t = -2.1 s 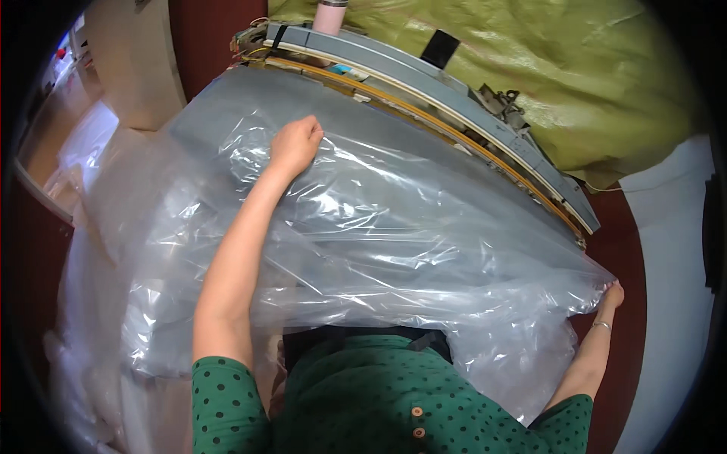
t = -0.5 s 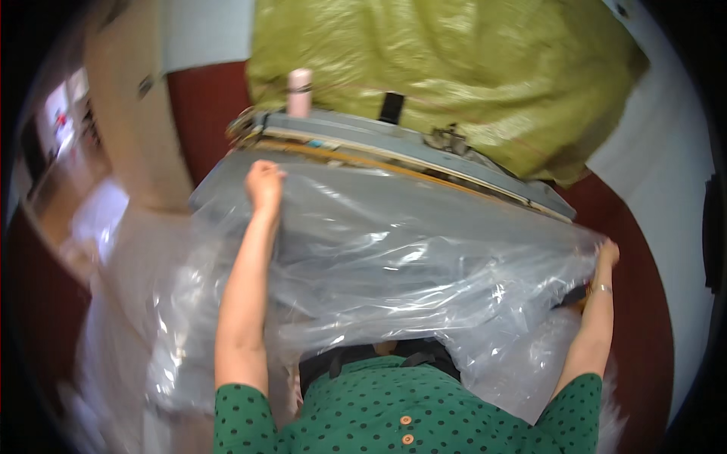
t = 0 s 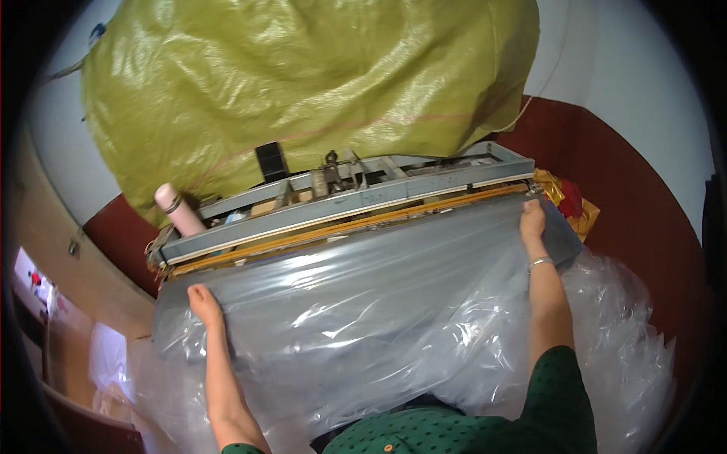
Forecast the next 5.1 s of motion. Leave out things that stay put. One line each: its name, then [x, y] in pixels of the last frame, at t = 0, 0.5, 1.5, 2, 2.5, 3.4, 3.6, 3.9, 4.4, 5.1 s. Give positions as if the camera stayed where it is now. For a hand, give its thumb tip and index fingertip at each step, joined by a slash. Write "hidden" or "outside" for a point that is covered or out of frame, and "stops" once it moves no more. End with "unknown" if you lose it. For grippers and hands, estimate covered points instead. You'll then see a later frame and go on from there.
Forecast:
large clear plastic sheet: [381, 323] [378, 300] [363, 316] [304, 335] [355, 344] [359, 345] [361, 344] [359, 329] [358, 315] [362, 317]
left hand: [197, 282]/[199, 285] [197, 268]/[200, 273] [203, 269]/[202, 269] [167, 310]/[163, 311] [260, 367]/[241, 342] [246, 314]/[240, 309] [245, 310]/[241, 308] [223, 284]/[224, 288] [216, 260]/[216, 265] [215, 267]/[214, 268]
right hand: [528, 203]/[530, 203] [506, 191]/[507, 194] [520, 186]/[522, 185] [275, 273]/[283, 266] [490, 249]/[497, 249] [499, 246]/[506, 249] [503, 242]/[508, 246] [492, 217]/[495, 222] [455, 199]/[460, 204] [490, 204]/[493, 200]

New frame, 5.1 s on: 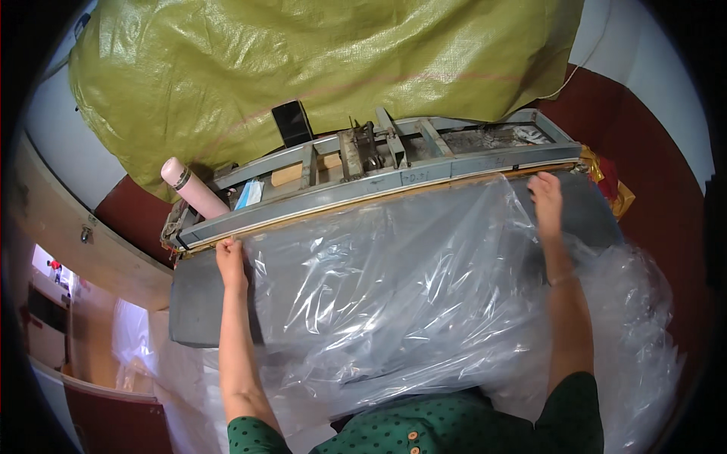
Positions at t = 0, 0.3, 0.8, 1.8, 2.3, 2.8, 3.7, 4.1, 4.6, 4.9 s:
large clear plastic sheet: [398, 301] [418, 315] [439, 324] [340, 355] [320, 358] [372, 331] [348, 327] [385, 320] [468, 320] [464, 310]
left hand: [236, 242]/[234, 243] [204, 343]/[200, 340] [314, 389]/[316, 390] [267, 250]/[261, 252] [260, 265]/[245, 281] [298, 380]/[296, 373] [101, 268]/[98, 272] [195, 280]/[185, 273] [464, 261]/[468, 255] [557, 328]/[557, 323]
right hand: [540, 183]/[544, 178] [624, 267]/[635, 266] [598, 205]/[597, 191] [338, 236]/[337, 226] [262, 261]/[262, 254] [482, 169]/[478, 164] [612, 196]/[613, 201] [611, 222]/[613, 219] [603, 215]/[604, 221] [599, 211]/[600, 218]

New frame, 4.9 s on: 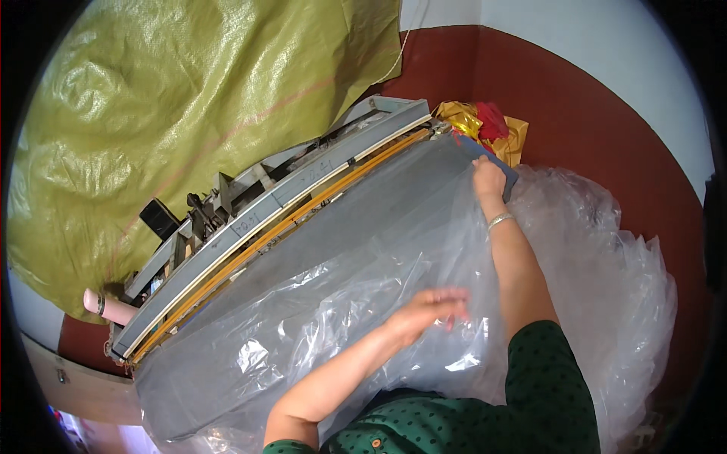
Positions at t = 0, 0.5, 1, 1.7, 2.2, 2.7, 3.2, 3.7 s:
large clear plastic sheet: [381, 318] [351, 334] [325, 360] [271, 374] [311, 358] [317, 359] [327, 335] [314, 314]
left hand: [456, 308]/[460, 299] [339, 434]/[326, 384] outside/[251, 419] [107, 393]/[99, 387] [186, 362]/[175, 351] [187, 347]/[183, 344] [150, 360]/[155, 365] [148, 347]/[152, 352]
right hand: [477, 160]/[483, 166] [477, 160]/[481, 163] [479, 159]/[484, 157] [487, 156]/[491, 157] [494, 158]/[499, 158] [515, 155]/[510, 155] [439, 141]/[444, 145] [415, 136]/[419, 140]

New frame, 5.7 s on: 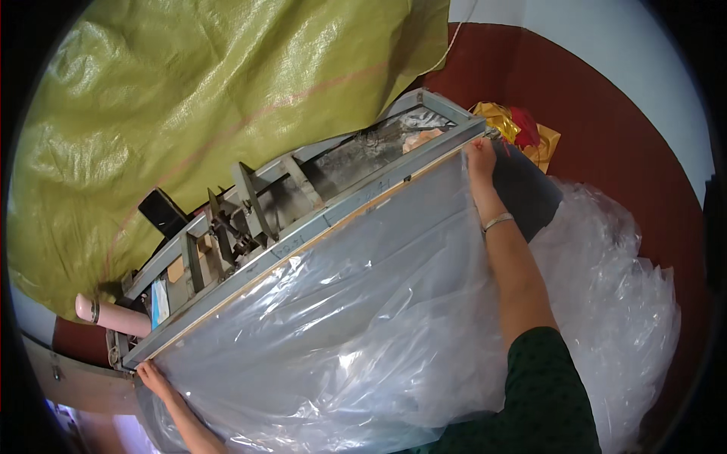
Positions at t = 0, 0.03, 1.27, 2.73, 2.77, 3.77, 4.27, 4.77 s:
large clear plastic sheet: [352, 323] [350, 326] [317, 392] [332, 395] [327, 403] [336, 380] [334, 379] [344, 364]
left hand: [145, 359]/[147, 361] [143, 362]/[146, 363] [221, 442]/[196, 431] outside/[162, 448] outside/[147, 452] [177, 378]/[170, 372] [186, 377]/[183, 377] [141, 359]/[143, 359]
right hand: [469, 144]/[473, 145] [467, 143]/[470, 144] [402, 241]/[410, 240] [523, 173]/[530, 176] [522, 173]/[528, 176] [521, 170]/[529, 174] [530, 169]/[534, 175] [534, 136]/[544, 144]

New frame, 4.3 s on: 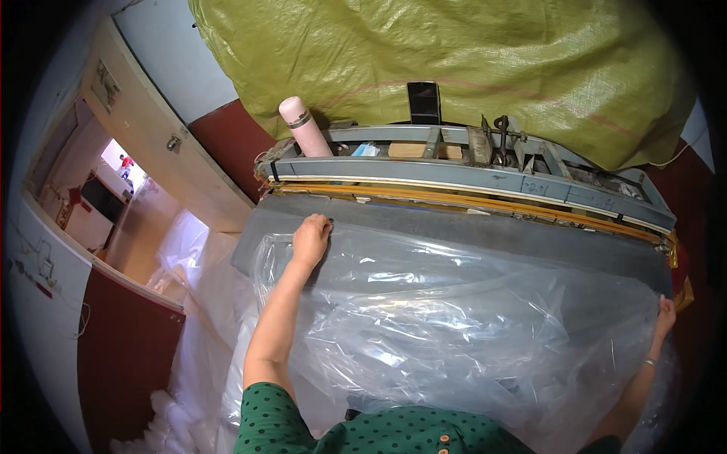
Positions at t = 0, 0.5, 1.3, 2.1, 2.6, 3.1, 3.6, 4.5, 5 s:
large clear plastic sheet: [449, 323] [475, 316] [497, 292] [464, 298] [425, 314] [471, 327] [553, 350] [504, 364] [481, 339]
left hand: [330, 227]/[326, 225] [307, 181]/[308, 184] [299, 187]/[299, 195] [298, 196]/[297, 196] [262, 226]/[258, 222] [310, 306]/[297, 271] [516, 395]/[523, 384] [348, 321]/[342, 286] [297, 276]/[303, 268]
right hand: [665, 297]/[663, 304] [681, 275]/[682, 288] [645, 235]/[647, 243] [648, 212]/[651, 210] [338, 229]/[348, 223] [636, 293]/[638, 296] [664, 317]/[666, 317] [667, 307]/[669, 306] [667, 308]/[672, 305]

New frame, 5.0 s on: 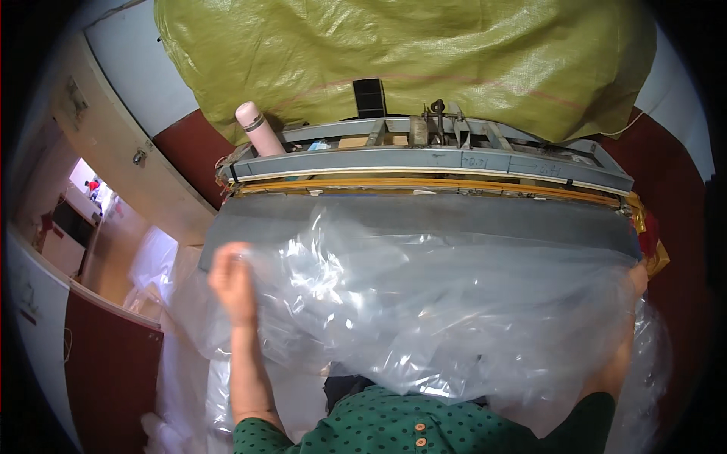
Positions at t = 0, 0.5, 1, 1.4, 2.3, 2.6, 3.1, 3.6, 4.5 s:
large clear plastic sheet: [437, 312] [414, 314] [415, 312] [426, 312] [432, 326] [442, 300] [450, 272] [441, 271] [427, 300]
left hand: [251, 264]/[256, 257] [196, 277]/[214, 262] [253, 325]/[253, 324] [330, 268]/[323, 242] [301, 240]/[294, 235] [238, 203]/[242, 206] [254, 191]/[253, 198] [240, 201]/[239, 199] [330, 234]/[331, 236]
right hand: [637, 264]/[642, 262] [638, 263]/[643, 260] [638, 260]/[640, 260] [638, 257]/[641, 256] [660, 274]/[657, 274] [641, 227]/[634, 228] [603, 200]/[604, 205] [609, 204]/[610, 205] [560, 171]/[559, 153]

